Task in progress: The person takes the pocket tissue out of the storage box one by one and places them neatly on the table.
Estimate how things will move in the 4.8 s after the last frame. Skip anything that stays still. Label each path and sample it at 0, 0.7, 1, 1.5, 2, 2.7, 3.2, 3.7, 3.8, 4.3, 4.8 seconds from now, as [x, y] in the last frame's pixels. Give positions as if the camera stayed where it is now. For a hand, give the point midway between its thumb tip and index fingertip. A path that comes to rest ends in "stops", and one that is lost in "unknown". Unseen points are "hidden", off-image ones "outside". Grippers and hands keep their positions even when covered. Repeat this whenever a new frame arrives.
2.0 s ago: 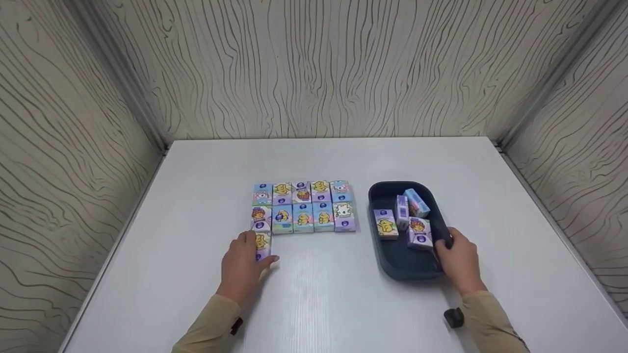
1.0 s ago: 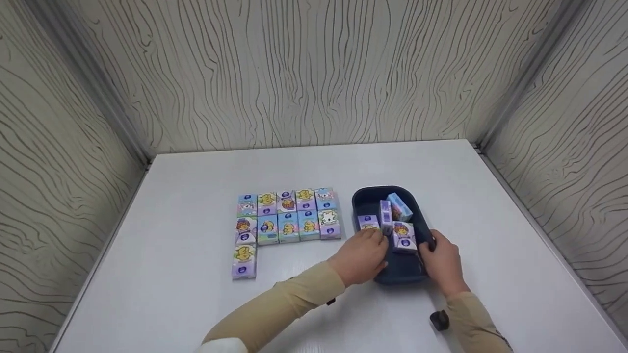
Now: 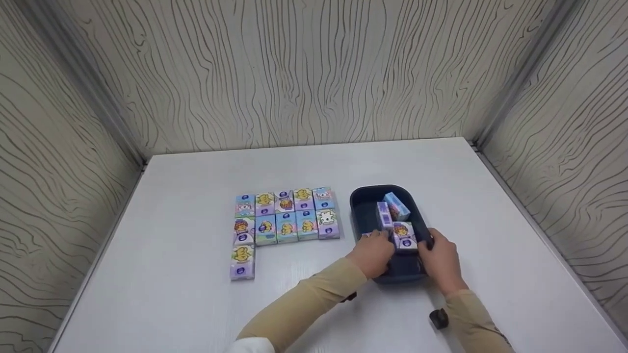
purple tissue pack with yellow duck: [371, 238] [383, 246] [388, 250] [398, 256] [366, 259] [289, 278] [269, 258] stops
left hand: [395, 266] [399, 259] [401, 258] [411, 261] [379, 266] [304, 284] [292, 278] [288, 277] [290, 276] [341, 257] [387, 232]

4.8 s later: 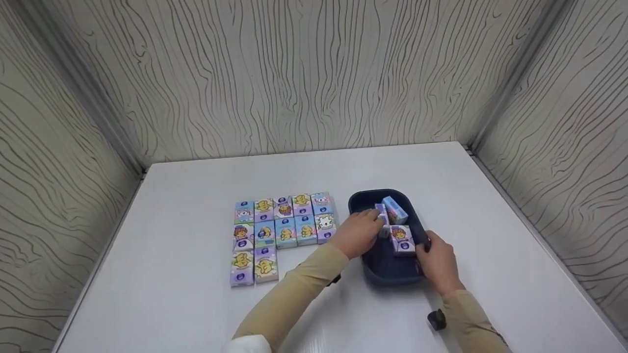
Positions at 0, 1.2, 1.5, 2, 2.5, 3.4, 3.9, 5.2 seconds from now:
purple tissue pack with white cat in red hat: [382, 218] [370, 216] [368, 216] [384, 218] [349, 246] [300, 271] [293, 265] [287, 261]
left hand: [386, 235] [392, 237] [391, 233] [390, 229] [364, 258] [317, 293] [311, 284] [339, 262]

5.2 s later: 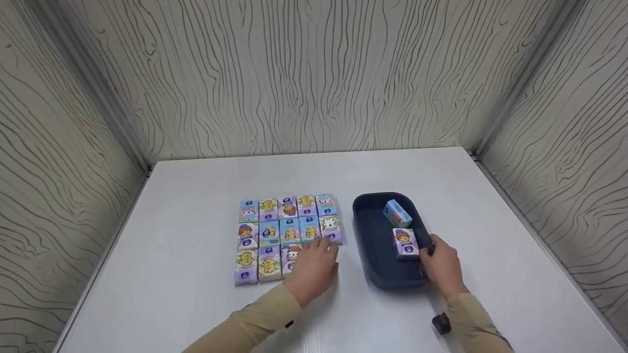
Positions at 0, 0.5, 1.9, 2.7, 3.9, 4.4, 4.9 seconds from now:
purple tissue pack with orange cartoon character: [406, 243] [406, 243] [398, 244] [401, 243] [337, 245] [325, 269] [320, 263]
left hand: [344, 263] [402, 252] [411, 259] [411, 260] [355, 257] [343, 283] [338, 282]

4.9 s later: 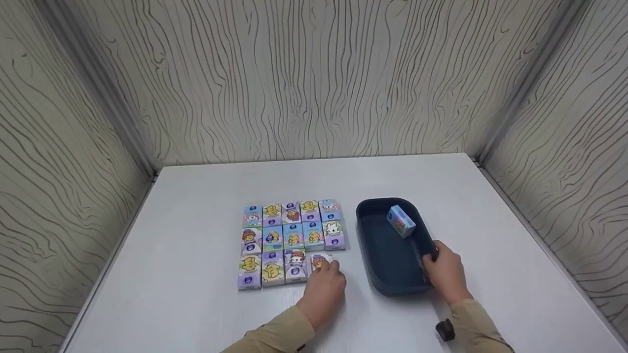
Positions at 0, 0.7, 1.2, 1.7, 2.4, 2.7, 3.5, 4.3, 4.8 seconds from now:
light blue tissue pack: [400, 221] [400, 221] [400, 221] [400, 221] [399, 216] [396, 216] [385, 224] [379, 228] [389, 213]
left hand: [342, 288] [338, 283] [360, 264] [408, 240] [414, 239] [412, 241] [404, 244] [399, 243] [406, 224]

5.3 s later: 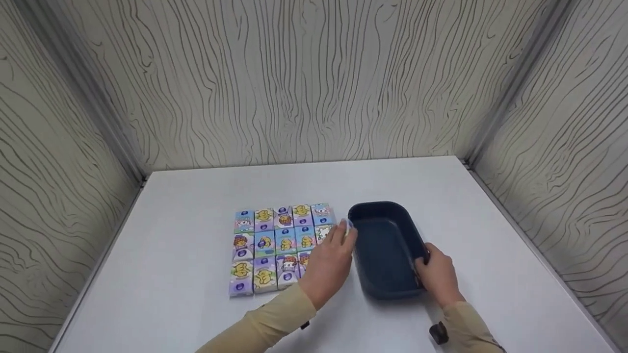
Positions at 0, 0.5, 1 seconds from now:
light blue tissue pack: [343, 232] [339, 278] [333, 266]
left hand: [362, 249] [361, 290] [354, 283]

